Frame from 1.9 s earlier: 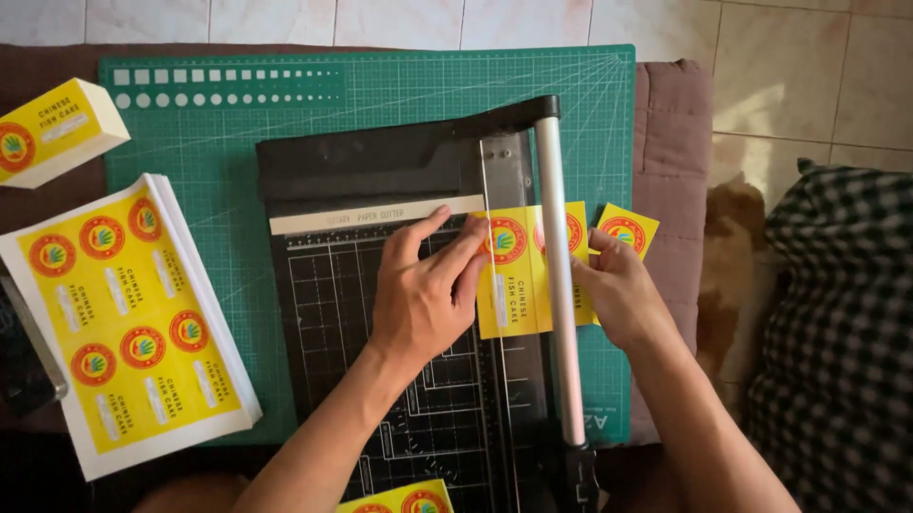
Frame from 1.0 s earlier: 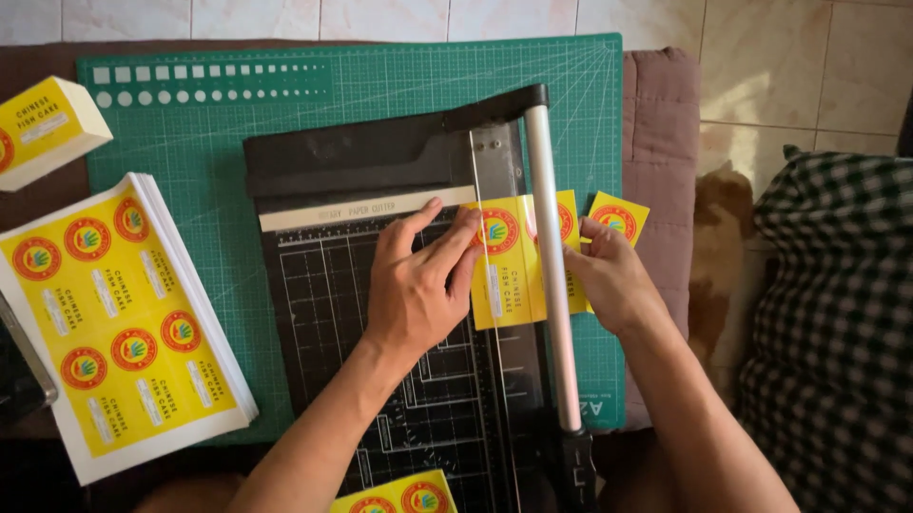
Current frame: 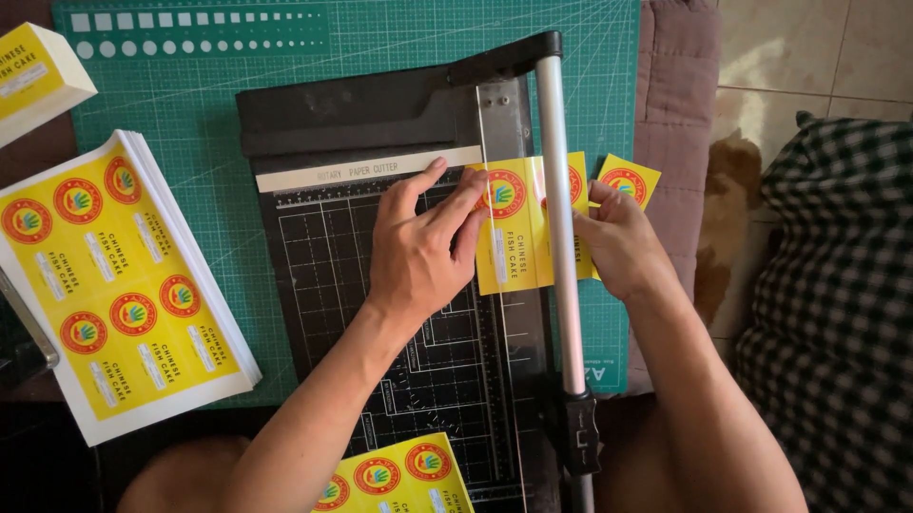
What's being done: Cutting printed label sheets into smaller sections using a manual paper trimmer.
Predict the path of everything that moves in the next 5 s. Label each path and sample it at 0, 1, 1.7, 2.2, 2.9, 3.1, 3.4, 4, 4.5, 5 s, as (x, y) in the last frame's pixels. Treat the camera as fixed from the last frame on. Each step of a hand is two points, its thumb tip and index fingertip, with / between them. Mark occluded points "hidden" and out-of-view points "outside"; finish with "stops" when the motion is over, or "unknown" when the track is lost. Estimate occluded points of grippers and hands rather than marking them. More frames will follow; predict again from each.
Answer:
yellow two-label strip: (526, 225) (528, 224) (535, 225) (535, 228) (529, 227) (525, 224) (511, 234) (503, 245) (420, 287) (320, 377)
single yellow label: (626, 185) (626, 185) (626, 185) (626, 185) (626, 185) (626, 185) (626, 185) (613, 189) (648, 205) (381, 288)
black trimmer blade slider: (578, 432) (578, 432) (578, 432) (578, 432) (556, 317) (557, 287) (554, 191) (530, 116) stops
left hand: (484, 211)/(485, 180) (486, 211)/(485, 180) (503, 205)/(493, 211) (502, 224)/(465, 49) (503, 213)/(458, 68) (500, 211)/(457, 67) (492, 197)/(460, 73) (516, 227)/(398, 60) (413, 275)/(286, 144) (284, 378)/(230, 307)
right hand: (540, 203)/(537, 198) (543, 205)/(539, 200) (558, 210)/(553, 203) (567, 223)/(590, 183) (534, 323)/(571, 322) (534, 297)/(570, 298) (515, 190)/(559, 190) (573, 220)/(668, 191) (649, 244)/(704, 229) (372, 353)/(387, 335)

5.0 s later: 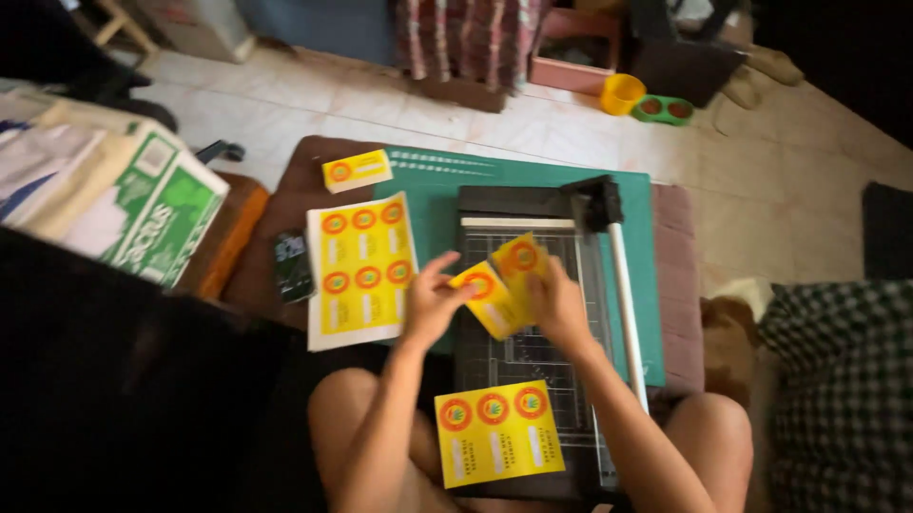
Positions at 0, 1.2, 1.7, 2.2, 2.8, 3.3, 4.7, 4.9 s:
yellow two-label strip: (489, 301) (509, 336) (508, 335) (507, 334) (417, 234) (354, 167) stops
yellow three-label strip: (498, 433) (498, 433) (498, 433) (498, 433) (498, 433) (498, 433) (525, 358) (524, 354)
left hand: (477, 290)/(455, 256) (504, 346)/(478, 307) (501, 343)/(479, 311) (490, 347)/(485, 326) (381, 239)/(391, 237) (336, 177)/(330, 180) (499, 368)/(494, 353) (507, 363)/(503, 361)
right hand: (530, 277)/(535, 274) (527, 347)/(537, 325) (530, 348)/(526, 325) (537, 344)/(530, 339) (526, 313)/(536, 283) (537, 339)/(537, 317) (559, 363)/(560, 358) (553, 361)/(557, 357)

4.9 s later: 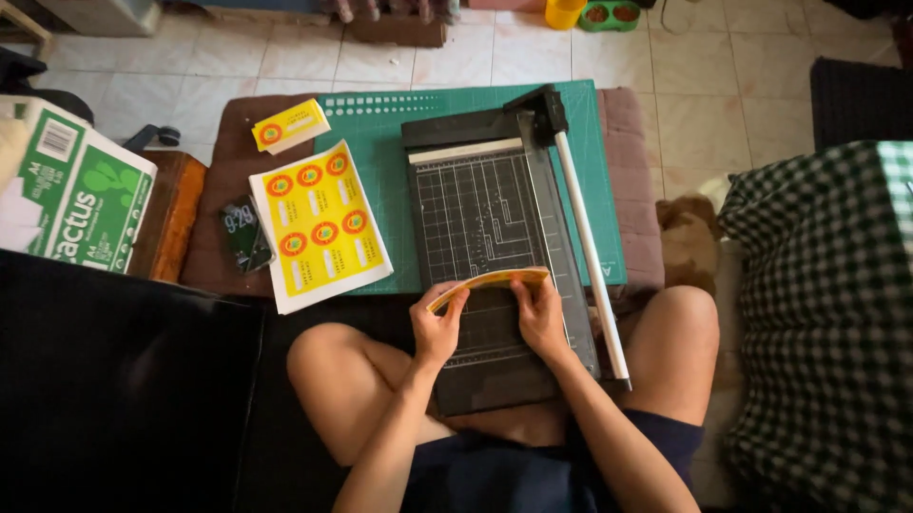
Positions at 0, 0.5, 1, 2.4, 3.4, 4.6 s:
yellow three-label strip: (488, 279) (490, 300) (469, 230) (508, 199) (530, 190) (531, 189)
black trimmer blade slider: (549, 114) (549, 114) (548, 111) (578, 268) (602, 305) (602, 305)
left hand: (468, 289)/(465, 288) (487, 290)/(468, 312) (466, 225)/(455, 234) (501, 199)/(486, 208) (509, 205)/(505, 162) (511, 200)/(504, 163)
right hand: (516, 280)/(520, 275) (503, 263)/(510, 258) (539, 117)/(563, 109) (552, 258)/(585, 187) (556, 171)/(556, 175) (559, 162)/(557, 170)

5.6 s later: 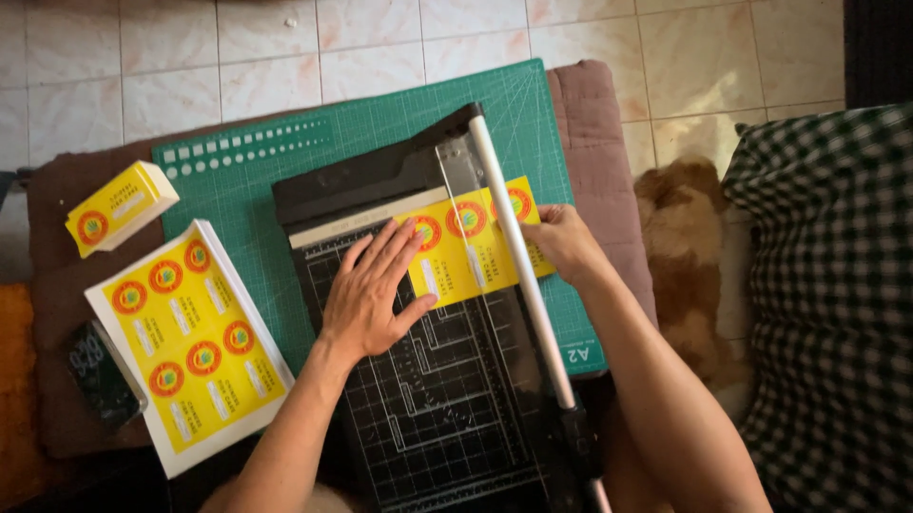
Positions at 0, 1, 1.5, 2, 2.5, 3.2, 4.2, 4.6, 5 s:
black trimmer blade slider: (578, 442) (578, 442) (578, 442) (578, 442) (578, 442) (578, 442) (578, 442) (541, 346) (522, 285)
right hand: (502, 230)/(499, 229) (501, 227)/(501, 226) (501, 228)/(501, 227) (500, 228)/(501, 225) (501, 228)/(504, 227) (499, 226)/(502, 227) (550, 380)/(611, 384) (530, 351)/(562, 352) (510, 295)/(544, 291)

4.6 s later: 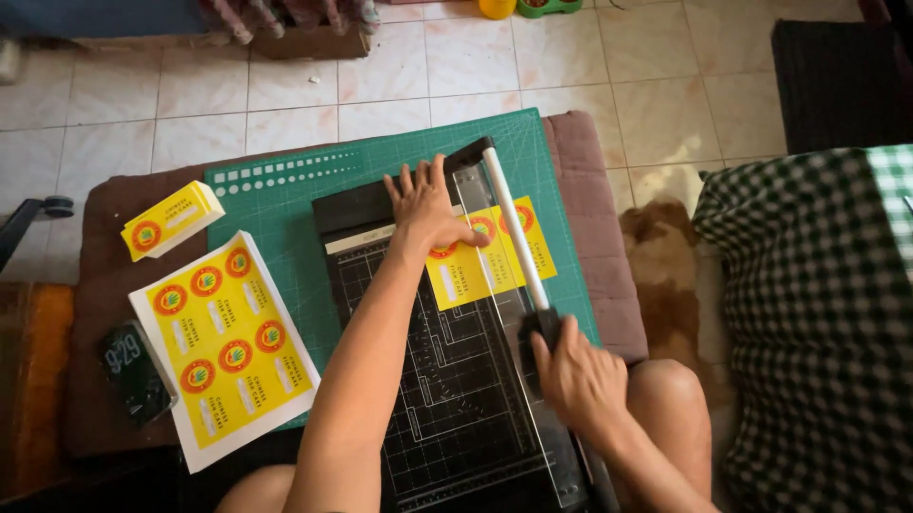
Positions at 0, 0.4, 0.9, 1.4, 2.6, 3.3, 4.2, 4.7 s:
yellow three-label strip: (488, 254) (484, 253) (473, 264) (471, 262) (467, 262) (494, 249) (503, 246) (503, 245)
single yellow label: hidden hidden hidden (536, 243) (551, 216) stops
black trimmer blade slider: (544, 333) (526, 281) (500, 211) (488, 178) (558, 374) (565, 374) stops
left hand: (493, 243)/(439, 155) (491, 249)/(436, 158) (480, 243)/(434, 158) (490, 252)/(455, 178) (463, 295)/(452, 252) (479, 279)/(465, 237) (485, 273)/(469, 226) (485, 274)/(469, 226)
right hand: (534, 339)/(561, 342) (515, 292)/(544, 291) (490, 217)/(514, 218) (532, 194)/(539, 186) (564, 382)/(600, 394) (514, 230)/(515, 227) stops

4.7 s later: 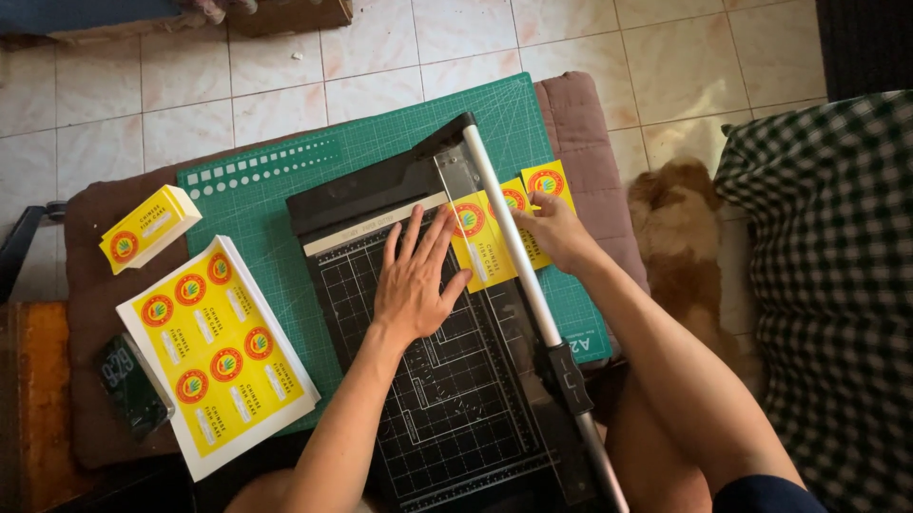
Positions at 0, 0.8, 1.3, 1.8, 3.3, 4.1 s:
left hand: (474, 271)/(455, 217) (474, 272)/(454, 217) (473, 271)/(454, 216) (473, 270)/(455, 218) (470, 219)/(454, 228) (475, 217)/(427, 139)
right hand: (509, 209)/(515, 212) (508, 240)/(505, 230) (504, 240)/(504, 230) (503, 243)/(502, 231) (549, 377)/(577, 337) (553, 344)/(575, 313)

